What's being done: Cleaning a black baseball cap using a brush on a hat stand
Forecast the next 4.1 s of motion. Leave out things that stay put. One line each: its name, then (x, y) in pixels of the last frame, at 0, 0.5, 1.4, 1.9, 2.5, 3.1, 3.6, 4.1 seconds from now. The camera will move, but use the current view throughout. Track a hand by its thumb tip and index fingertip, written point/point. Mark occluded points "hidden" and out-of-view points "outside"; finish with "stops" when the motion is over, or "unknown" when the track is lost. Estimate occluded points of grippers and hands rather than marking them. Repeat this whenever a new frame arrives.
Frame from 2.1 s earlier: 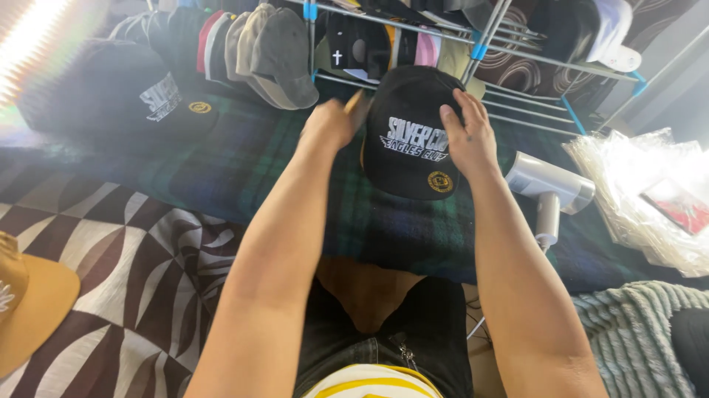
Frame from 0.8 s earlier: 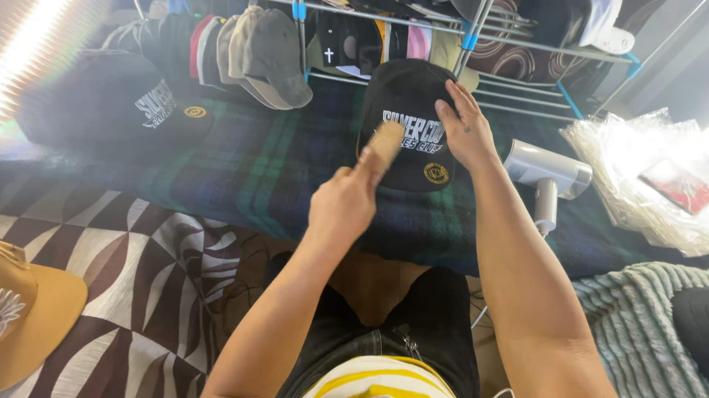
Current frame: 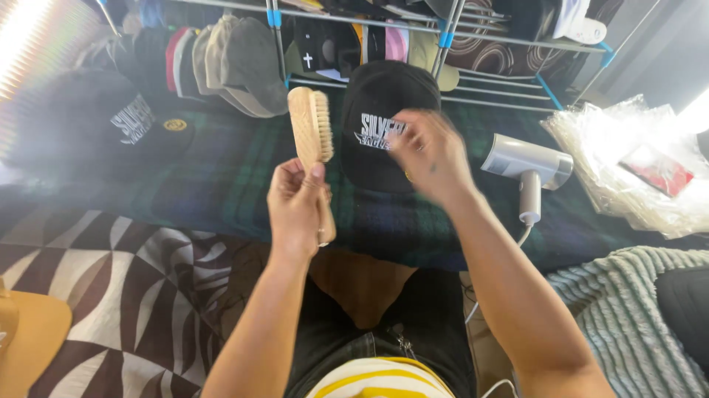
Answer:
wooden bristle brush: (310, 144) (370, 169) (453, 143) (485, 101) (447, 97) (452, 98) (455, 130) (461, 118)
left hand: (316, 164)/(308, 164) (333, 174)/(342, 172) (357, 175)/(361, 178) (358, 178)/(359, 180) (368, 181)/(365, 177) stops
right hand: (388, 136)/(396, 115) (390, 191)/(391, 175) (464, 169)/(471, 159) (491, 122)/(495, 118) (462, 127)/(449, 135) (468, 107)/(464, 111) (464, 112)/(454, 121) (459, 134)/(455, 123)

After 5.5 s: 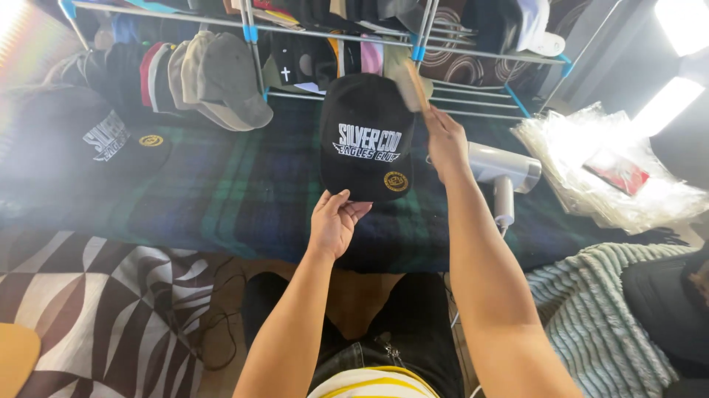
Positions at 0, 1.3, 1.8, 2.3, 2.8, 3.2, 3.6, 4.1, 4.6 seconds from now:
wooden bristle brush: (414, 92) (426, 120) (434, 126) (430, 131) (339, 150) (332, 108) (296, 120) (306, 150) (446, 168)
right hand: (426, 112)/(423, 107) (439, 123)/(432, 137) (443, 140)/(437, 138) (438, 153)/(434, 144) (369, 172)/(360, 159) (367, 133)/(354, 115) (316, 126)/(329, 129) (330, 158)/(329, 155) (467, 191)/(463, 177)

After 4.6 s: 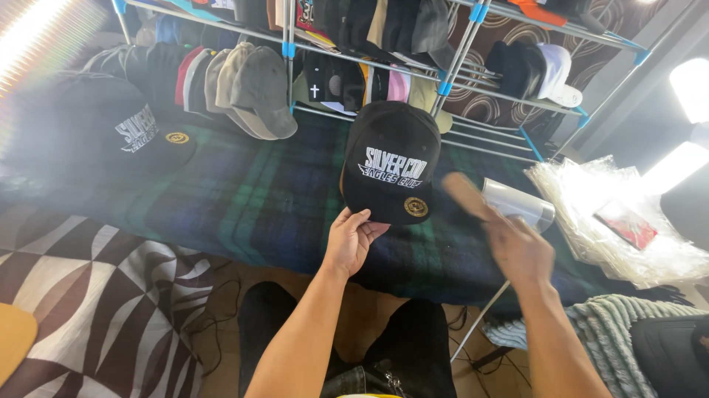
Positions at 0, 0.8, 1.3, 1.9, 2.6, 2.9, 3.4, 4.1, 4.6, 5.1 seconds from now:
wooden bristle brush: (470, 198) (446, 159) (435, 151) (454, 168) (423, 171) (372, 189) (325, 166) (351, 174) (393, 212) (437, 197)
black baseball cap with white lettering: (391, 161) (393, 162) (392, 162) (390, 160) (386, 148) (392, 154) stops
left hand: (368, 210)/(367, 205) (369, 213)/(366, 206) (367, 211)/(364, 204) (362, 211)/(362, 203) (334, 203)/(348, 193) (325, 200)/(345, 189) (307, 198)/(347, 187) (307, 202)/(350, 188) (350, 205)/(357, 202) (352, 205)/(359, 197)
right hand: (489, 223)/(485, 209) (460, 191)/(466, 173) (448, 185)/(452, 167) (453, 191)/(452, 185) (401, 181)/(401, 173) (376, 178)/(376, 171) (350, 185)/(346, 173) (368, 190)/(369, 185) (417, 237)/(413, 217) (464, 223)/(460, 210)

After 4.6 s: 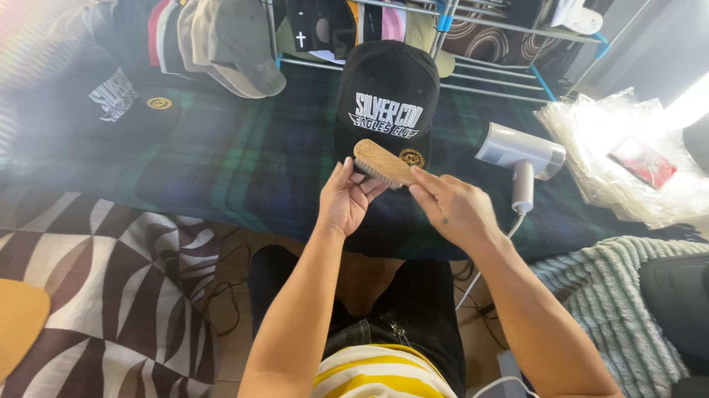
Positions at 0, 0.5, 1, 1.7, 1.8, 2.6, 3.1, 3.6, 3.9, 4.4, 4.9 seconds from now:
wooden bristle brush: (389, 166) (437, 146) (466, 155) (462, 87) (438, 52) (450, 145) (439, 147) (460, 140) stops
black baseball cap with white lettering: (387, 107) (389, 107) (389, 108) (388, 106) (389, 106) (395, 102) (405, 55) (470, 29) (437, 51) (407, 56) (402, 67)
left hand: (347, 163)/(355, 159) (350, 162)/(356, 153) (350, 162)/(356, 155) (353, 162)/(355, 157) (352, 160)/(354, 156) (366, 154)/(363, 149) (384, 90)/(378, 84) outside unknown
right hand: (417, 191)/(412, 171) (468, 173)/(464, 159) (488, 178)/(491, 165) (470, 104)/(466, 102) (461, 100)/(458, 99) (453, 168)/(460, 160) (448, 169)/(456, 162) (554, 20)/outside (516, 21)/(510, 10) (459, 58)/(462, 55) (457, 56)/(438, 62)

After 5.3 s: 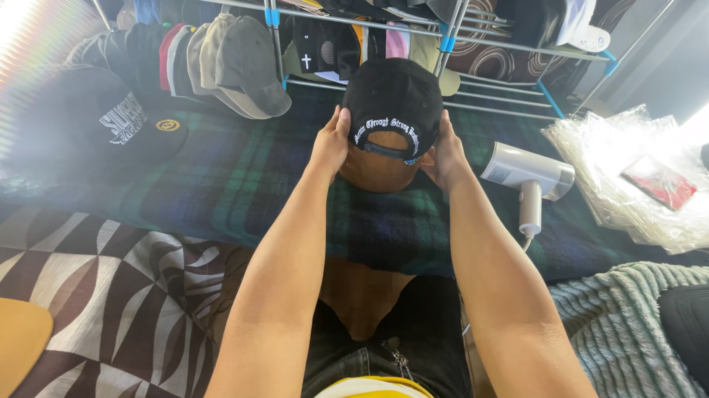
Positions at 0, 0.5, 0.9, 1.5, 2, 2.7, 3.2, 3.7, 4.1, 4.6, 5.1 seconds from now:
wooden bristle brush: (427, 164) (427, 164) (427, 164) (427, 164) (427, 164) (427, 164) (482, 131) (458, 103) (488, 157) (471, 163) (503, 167)
black baseball cap with white lettering: (393, 108) (397, 106) (395, 116) (395, 121) stops
brown wooden hat stand: (381, 161) (386, 160) (386, 174) (387, 180) stops
left hand: (346, 111)/(341, 108) (349, 115)/(342, 113) (348, 129)/(339, 127) (367, 152)/(337, 122) (380, 164)/(340, 128) (374, 174)/(331, 140) (393, 193)/(391, 165) (388, 196)/(392, 168) (382, 197)/(391, 169) stops
right hand: (445, 111)/(436, 114) (450, 106)/(436, 114) (454, 113)/(438, 121) (415, 151)/(451, 121) (396, 172)/(456, 117) (419, 188)/(447, 154) (506, 172)/(504, 159) (461, 151)/(466, 120) (484, 165)/(479, 157) (456, 191)/(461, 177) (494, 189)/(476, 177)

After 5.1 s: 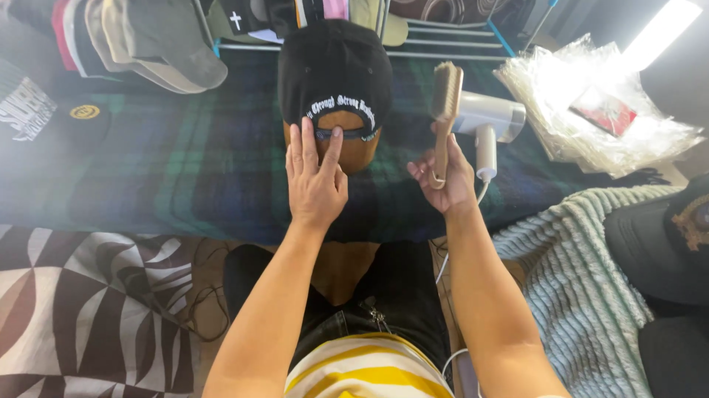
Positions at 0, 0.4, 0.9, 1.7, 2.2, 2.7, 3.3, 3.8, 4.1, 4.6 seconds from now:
wooden bristle brush: (445, 108) (400, 93) (380, 109) (379, 42) (395, 51) (399, 50) (423, 69) (400, 107) (363, 85) (400, 134)
right hand: (448, 136)/(430, 126) (410, 132)/(425, 100) (388, 147)/(395, 118) (403, 74)/(401, 52) (418, 86)/(415, 68) (428, 88)/(421, 72) (422, 116)/(433, 86) (391, 145)/(405, 119) (372, 136)/(383, 100) (392, 161)/(404, 144)

